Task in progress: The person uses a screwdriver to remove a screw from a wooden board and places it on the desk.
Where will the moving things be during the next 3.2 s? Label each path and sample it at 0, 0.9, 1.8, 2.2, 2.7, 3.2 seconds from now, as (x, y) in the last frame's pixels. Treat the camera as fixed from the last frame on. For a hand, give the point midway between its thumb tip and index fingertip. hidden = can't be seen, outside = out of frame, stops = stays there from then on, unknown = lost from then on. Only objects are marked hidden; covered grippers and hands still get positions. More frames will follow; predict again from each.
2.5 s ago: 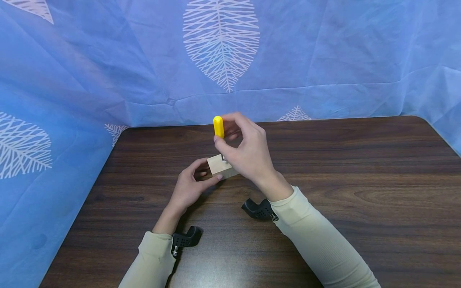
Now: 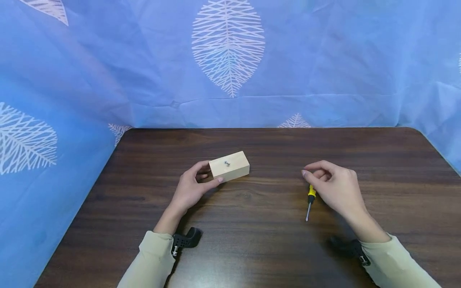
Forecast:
small metal screw: (227, 164) (228, 163) (232, 165) (261, 174) (282, 187) (278, 190)
right hand: (307, 171) (230, 162) (238, 165) (266, 175) (286, 183) (284, 186)

